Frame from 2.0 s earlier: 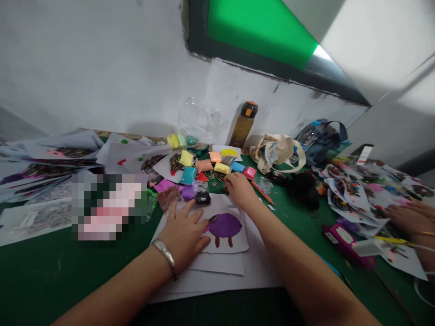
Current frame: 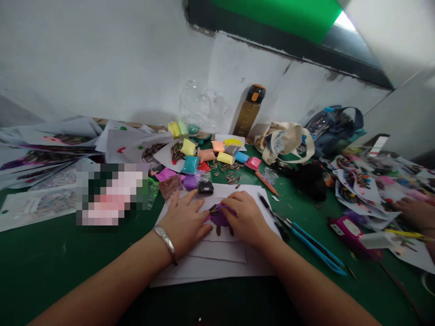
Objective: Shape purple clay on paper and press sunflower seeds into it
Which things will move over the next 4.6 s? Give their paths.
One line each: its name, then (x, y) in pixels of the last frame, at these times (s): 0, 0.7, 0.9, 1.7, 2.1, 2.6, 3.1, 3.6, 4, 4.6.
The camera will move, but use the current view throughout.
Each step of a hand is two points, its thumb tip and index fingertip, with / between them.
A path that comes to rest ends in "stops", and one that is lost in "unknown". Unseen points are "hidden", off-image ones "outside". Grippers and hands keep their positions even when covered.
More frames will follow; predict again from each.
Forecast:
left hand: (210, 225)/(209, 217) (211, 225)/(209, 217) (212, 226)/(209, 217) (207, 220)/(208, 209) (207, 219)/(209, 211) (207, 219)/(210, 210) (207, 219)/(210, 211) (206, 219)/(210, 210) (206, 209)/(208, 207) (211, 217)/(209, 222)
right hand: (223, 207)/(218, 208) (218, 207)/(217, 213) (218, 206)/(216, 211) (232, 202)/(225, 204) (231, 202)/(225, 205) (232, 203)/(225, 203) (232, 203)/(225, 203) (231, 203)/(225, 204) (243, 188)/(234, 187) (244, 187)/(236, 187)

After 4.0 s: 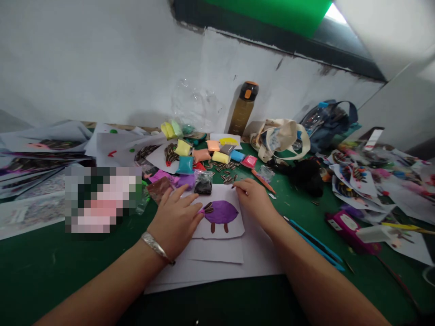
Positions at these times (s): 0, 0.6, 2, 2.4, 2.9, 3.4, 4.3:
left hand: (201, 211)/(204, 209) (207, 219)/(205, 224) (206, 221)/(204, 224) (205, 222)/(204, 223) (206, 222)/(204, 223) (204, 227)/(206, 216) (207, 228)/(205, 219)
right hand: (239, 188)/(230, 187) (241, 187)/(233, 187) (213, 215)/(209, 220) (214, 215)/(209, 221) (211, 214)/(208, 220) (213, 213)/(213, 218) (217, 208)/(212, 212)

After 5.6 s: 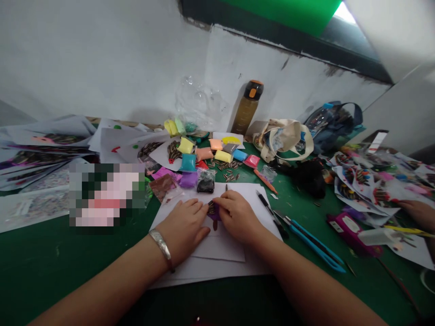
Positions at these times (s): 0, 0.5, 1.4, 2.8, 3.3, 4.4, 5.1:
sunflower seed: hidden hidden (232, 183) (214, 201) (214, 201) (213, 201) hidden
right hand: (221, 206)/(211, 206) (226, 198)/(216, 193) (235, 181)/(230, 186) (219, 196)/(219, 203) (220, 198)/(213, 196) (230, 179)/(226, 180) (224, 200)/(217, 203)

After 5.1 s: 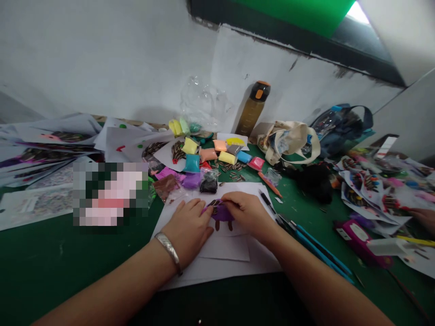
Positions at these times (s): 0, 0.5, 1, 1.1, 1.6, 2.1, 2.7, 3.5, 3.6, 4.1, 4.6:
right hand: (228, 202)/(220, 205) (223, 202)/(218, 204) (220, 203)/(215, 207) (220, 204)/(215, 208) (223, 204)/(222, 209) (224, 203)/(222, 207) (223, 200)/(217, 201) (221, 202)/(212, 201) (221, 202)/(213, 201) (229, 187)/(220, 186) (219, 185)/(218, 186)

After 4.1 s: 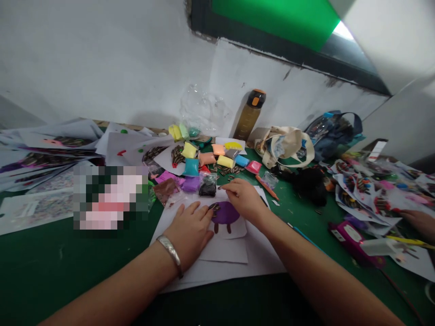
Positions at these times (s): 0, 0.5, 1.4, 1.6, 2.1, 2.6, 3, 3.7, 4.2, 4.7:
right hand: (228, 190)/(219, 190) (218, 188)/(217, 190) (228, 209)/(218, 209) (227, 210)/(218, 212) (224, 211)/(218, 213) (223, 212)/(218, 216) (221, 214)/(220, 221) (222, 211)/(224, 218) (235, 181)/(230, 185) (220, 176)/(214, 175)

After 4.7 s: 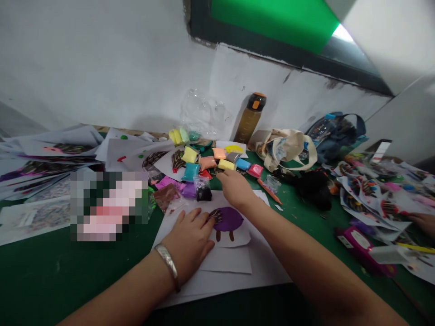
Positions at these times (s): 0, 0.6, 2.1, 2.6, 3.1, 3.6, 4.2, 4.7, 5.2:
sunflower seed: hidden hidden hidden hidden hidden hidden hidden (239, 181) (231, 223)
left hand: (211, 240)/(216, 220) (212, 240)/(217, 226) (212, 242)/(216, 224) (213, 242)/(216, 224) (212, 241)/(217, 224) (213, 242)/(219, 224) (212, 242)/(218, 228) (212, 242)/(212, 235) (212, 241)/(210, 239)
right hand: (222, 180)/(216, 179) (227, 220)/(221, 221) (226, 222)/(223, 228) (224, 223)/(222, 226) (225, 222)/(227, 229) (226, 222)/(226, 228) (239, 202)/(236, 207) (244, 185)/(239, 185) (239, 224)/(228, 226)

